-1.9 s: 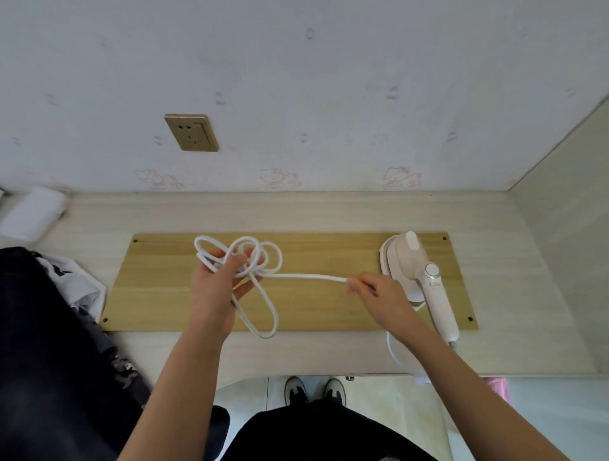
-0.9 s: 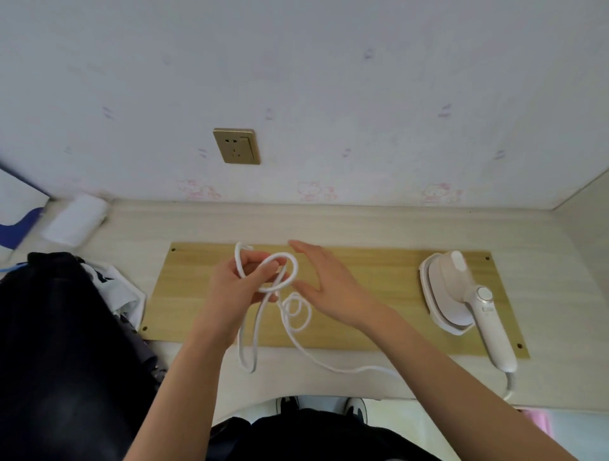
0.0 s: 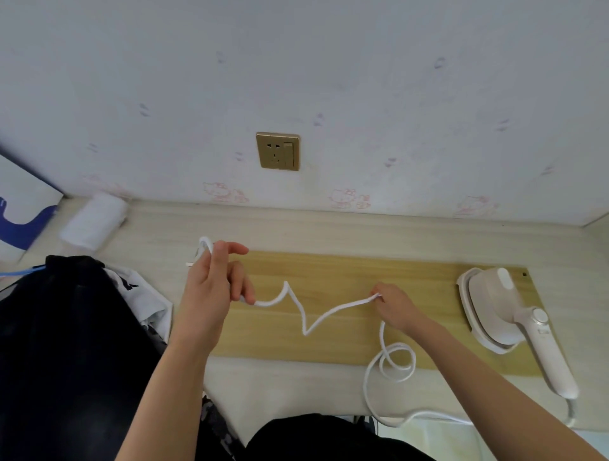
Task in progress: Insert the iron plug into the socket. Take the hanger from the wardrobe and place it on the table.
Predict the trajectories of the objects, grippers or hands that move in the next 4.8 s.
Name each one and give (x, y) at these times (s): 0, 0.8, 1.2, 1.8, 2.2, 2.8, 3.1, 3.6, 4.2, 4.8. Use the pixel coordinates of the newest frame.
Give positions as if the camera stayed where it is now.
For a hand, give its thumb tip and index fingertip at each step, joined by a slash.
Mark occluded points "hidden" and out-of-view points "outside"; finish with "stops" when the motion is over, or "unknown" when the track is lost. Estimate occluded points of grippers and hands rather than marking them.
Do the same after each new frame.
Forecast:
white iron plug with cord: (202, 251) (298, 244) (300, 223) (277, 186) (273, 170) (273, 161) stops
left hand: (219, 240)/(246, 252) (269, 270)/(282, 277) (268, 241)/(266, 220) (270, 193)/(267, 177) (267, 174)/(267, 162) (266, 166)/(268, 155) (267, 168)/(268, 157) (262, 184)/(262, 175) (351, 319)/(350, 299) outside
right hand: (380, 299)/(372, 300) (301, 237)/(295, 235) (294, 221)/(298, 217) (279, 189)/(287, 178) (272, 172)/(279, 162) (277, 164)/(277, 158) (276, 164)/(277, 159) (291, 180)/(299, 178) (401, 317)/(405, 291) outside

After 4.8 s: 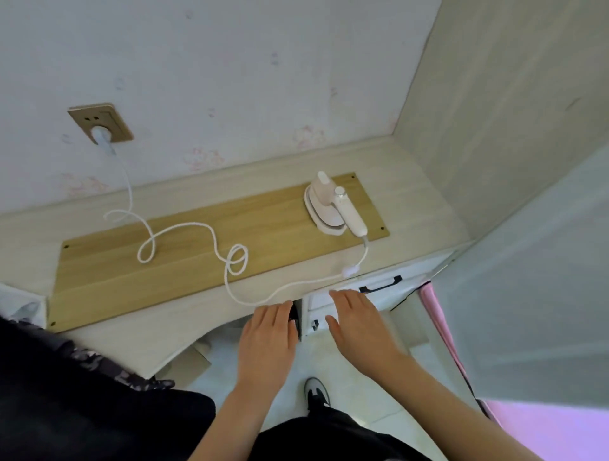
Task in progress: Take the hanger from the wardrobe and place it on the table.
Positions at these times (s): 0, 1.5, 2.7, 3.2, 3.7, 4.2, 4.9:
left hand: (291, 326)/(288, 307) outside outside outside outside outside outside
right hand: (331, 326)/(335, 302) outside outside outside outside outside outside

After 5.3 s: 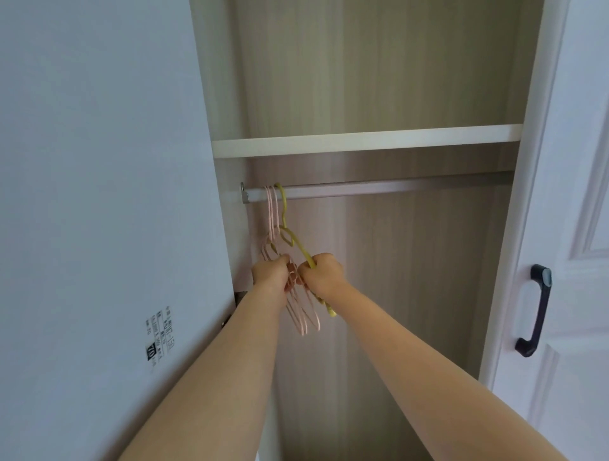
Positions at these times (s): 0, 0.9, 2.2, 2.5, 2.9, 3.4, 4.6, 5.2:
bunch of pink and yellow hangers: (293, 266) (307, 247) outside outside outside hidden hidden hidden
left hand: (289, 261)/(292, 264) (299, 234)/(306, 235) outside outside unknown
right hand: (303, 271)/(302, 278) (324, 245)/(318, 257) outside outside unknown

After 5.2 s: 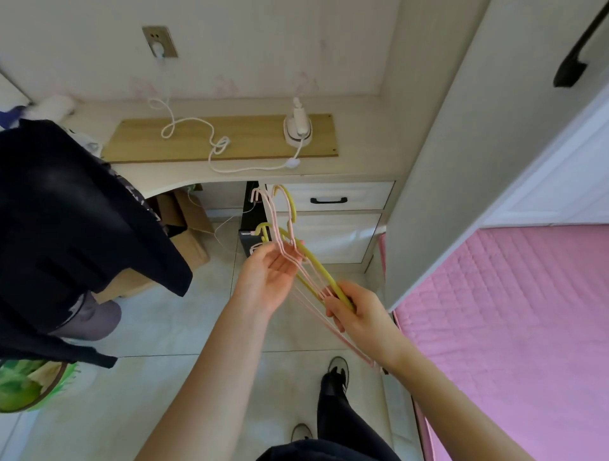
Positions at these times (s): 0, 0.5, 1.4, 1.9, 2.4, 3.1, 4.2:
bunch of pink and yellow hangers: (303, 271) (338, 206) (356, 136) (354, 110) (366, 99) (366, 111) (368, 130)
left hand: (284, 241)/(293, 238) (324, 181)/(334, 178) (350, 99)/(349, 110) (360, 56)/(369, 50) (376, 42)/(378, 51) (345, 87)/(348, 87) (329, 127)/(328, 133)
right hand: (328, 298)/(330, 313) (347, 213)/(340, 217) (347, 130)/(341, 131) (346, 110)/(339, 115) (361, 96)/(355, 101) (366, 127)/(362, 131) (361, 137)/(362, 140)

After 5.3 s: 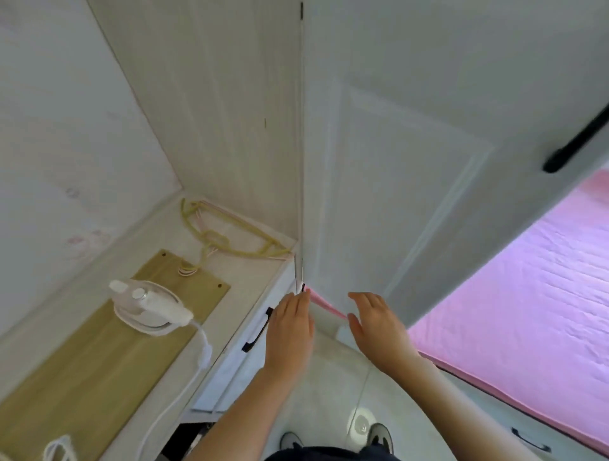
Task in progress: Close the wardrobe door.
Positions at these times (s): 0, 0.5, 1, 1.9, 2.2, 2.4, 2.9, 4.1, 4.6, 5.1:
white wardrobe door with black handle: (428, 143) (428, 143) (426, 114) (419, 89) (410, 73) (398, 66) (360, 54) (286, 43) (276, 43) (284, 33)
left hand: (309, 321)/(307, 297) (428, 278)/(421, 247) (509, 216)/(492, 167) (502, 185)/(509, 138) (497, 163)/(504, 121) (489, 146)/(497, 105) (432, 113)/(450, 73) (346, 95)/(352, 60) (340, 93)/(346, 64) (345, 88)/(351, 58)
right hand: (350, 312)/(349, 291) (464, 299)/(456, 273) (528, 241)/(535, 211) (527, 186)/(532, 168) (521, 160)/(531, 139) (504, 145)/(524, 117) (458, 120)/(487, 84) (356, 93)/(373, 62) (354, 85)/(363, 60) (351, 94)/(365, 63)

